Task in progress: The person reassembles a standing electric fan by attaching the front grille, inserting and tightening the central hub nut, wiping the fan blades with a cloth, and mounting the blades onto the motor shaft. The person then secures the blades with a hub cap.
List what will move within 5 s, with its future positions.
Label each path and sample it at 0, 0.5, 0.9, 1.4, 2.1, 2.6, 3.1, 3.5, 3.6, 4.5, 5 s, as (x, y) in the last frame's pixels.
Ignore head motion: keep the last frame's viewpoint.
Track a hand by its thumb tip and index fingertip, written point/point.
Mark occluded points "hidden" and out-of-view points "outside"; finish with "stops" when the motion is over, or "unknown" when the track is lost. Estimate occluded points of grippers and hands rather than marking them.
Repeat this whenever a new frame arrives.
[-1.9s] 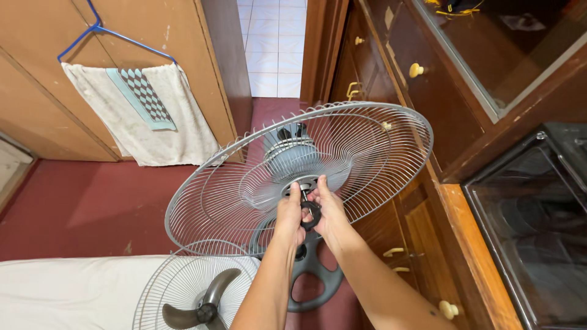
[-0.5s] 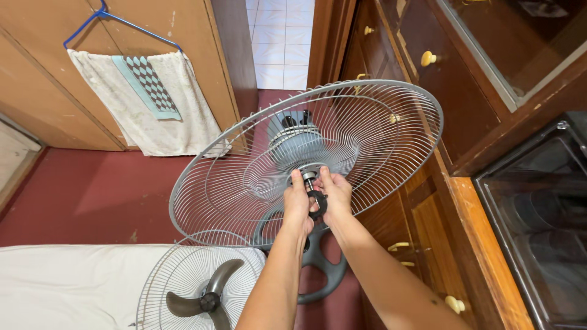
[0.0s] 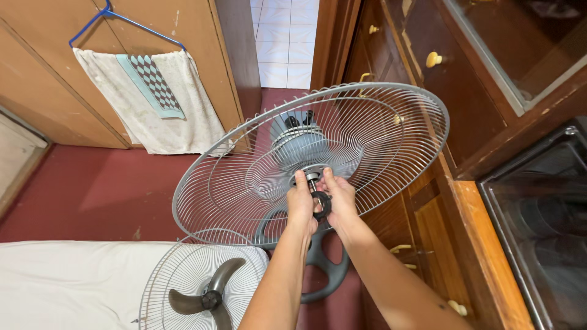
black plastic locking nut: (320, 204) (319, 206) (318, 207) (323, 202) (329, 202) (343, 198) (327, 203) (319, 193) (319, 186) (320, 183) (322, 181)
left hand: (298, 171)/(319, 185) (296, 172)/(316, 186) (296, 170)/(317, 185) (301, 168)/(316, 183) (307, 167)/(323, 185) (305, 165)/(317, 185) (304, 167)/(312, 178) (305, 168)/(313, 181) (306, 167)/(313, 180) (311, 168)/(318, 180) (311, 168)/(318, 179)
right hand: (328, 169)/(323, 179) (328, 187)/(322, 190) (314, 189)/(322, 169) (318, 182)/(328, 170) (332, 193)/(324, 189) (352, 192)/(346, 186) (341, 203)/(338, 195) (329, 197)/(330, 189) (327, 192)/(327, 185) (327, 176)/(327, 182) (331, 175)/(323, 182)

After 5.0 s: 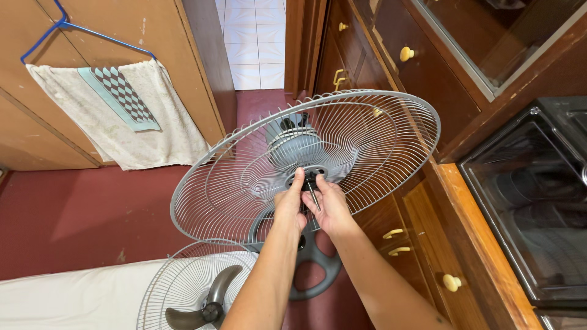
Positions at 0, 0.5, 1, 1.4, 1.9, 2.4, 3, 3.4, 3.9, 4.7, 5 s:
right hand: (320, 174)/(312, 182) (309, 175)/(316, 182) (323, 174)/(306, 186) (306, 179)/(321, 178) (322, 179)/(315, 181) (313, 175)/(324, 178) (307, 181)/(324, 175) (325, 178)/(316, 186) (313, 181)/(331, 175) (314, 181)/(331, 177) (323, 179)/(319, 177)

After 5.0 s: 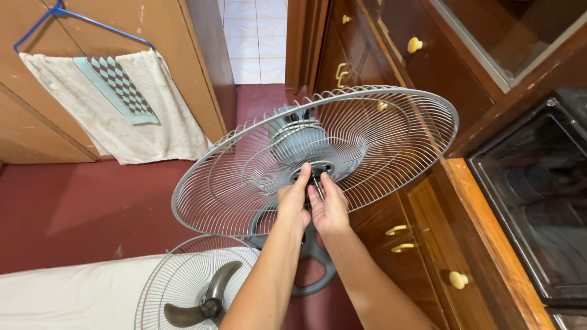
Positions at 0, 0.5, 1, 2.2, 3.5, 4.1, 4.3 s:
right hand: (325, 177)/(321, 175) (308, 175)/(322, 173) (316, 179)/(330, 172) (305, 181)/(324, 173) (330, 170)/(309, 186) (324, 168)/(305, 188) (329, 171)/(312, 187)

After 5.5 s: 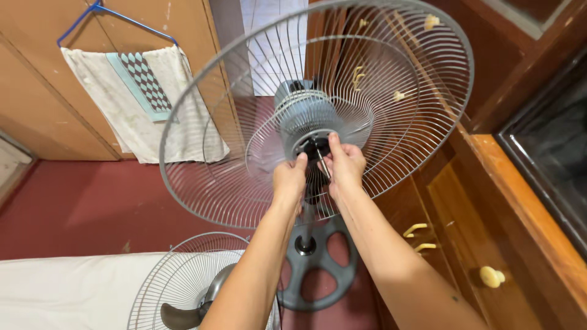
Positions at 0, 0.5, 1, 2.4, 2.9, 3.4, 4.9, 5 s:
black plastic locking nut: (316, 148) (316, 156) (315, 166) hidden (318, 163) (316, 161) (321, 159) (316, 159)
gray wire rear fan grille: (316, 128) (314, 139) (327, 137) (318, 157) (314, 155) (311, 153) stops
left hand: (302, 154)/(305, 170) (307, 157)/(301, 163) (312, 62)/(320, 31) (335, 125)/(350, 97) (306, 153)/(316, 170) stops
right hand: (334, 134)/(332, 146) (335, 158)/(326, 163) (331, 165)/(319, 168) (324, 158)/(326, 166) (328, 152)/(325, 165) (324, 153)/(321, 164) (315, 157)/(324, 168) (320, 153)/(319, 171)

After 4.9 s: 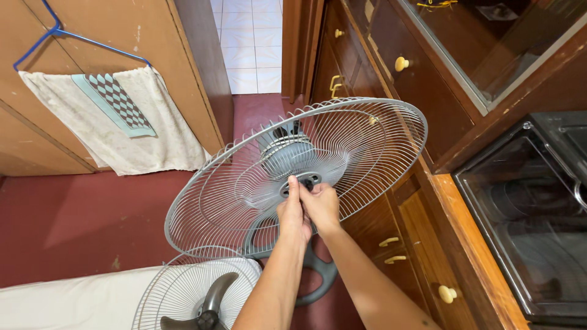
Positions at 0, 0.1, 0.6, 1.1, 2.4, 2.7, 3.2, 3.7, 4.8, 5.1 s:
right hand: (300, 184)/(308, 193) (304, 180)/(304, 196) (294, 186)/(310, 190) (299, 183)/(309, 192) (297, 187)/(318, 186) (318, 182)/(306, 196) (318, 178)/(307, 194) (294, 189)/(319, 190) (298, 184)/(316, 191) (318, 177)/(309, 193)

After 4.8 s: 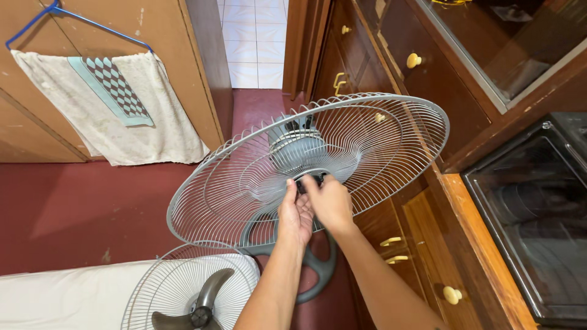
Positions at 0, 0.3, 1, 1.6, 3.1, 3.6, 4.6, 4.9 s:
black plastic locking nut: (307, 182) (309, 181) (313, 183) (312, 179) (319, 191) (319, 191) (319, 191) hidden
left hand: (288, 180)/(303, 182) (289, 179)/(307, 184) (289, 180)/(307, 186) (294, 180)/(307, 188) (289, 178)/(298, 192) (272, 220)/(280, 221) outside outside
right hand: (305, 180)/(323, 188) (325, 173)/(315, 190) (303, 184)/(329, 191) (306, 177)/(323, 185) (328, 179)/(321, 183) (324, 223)/(323, 229) (240, 320)/(242, 326) outside

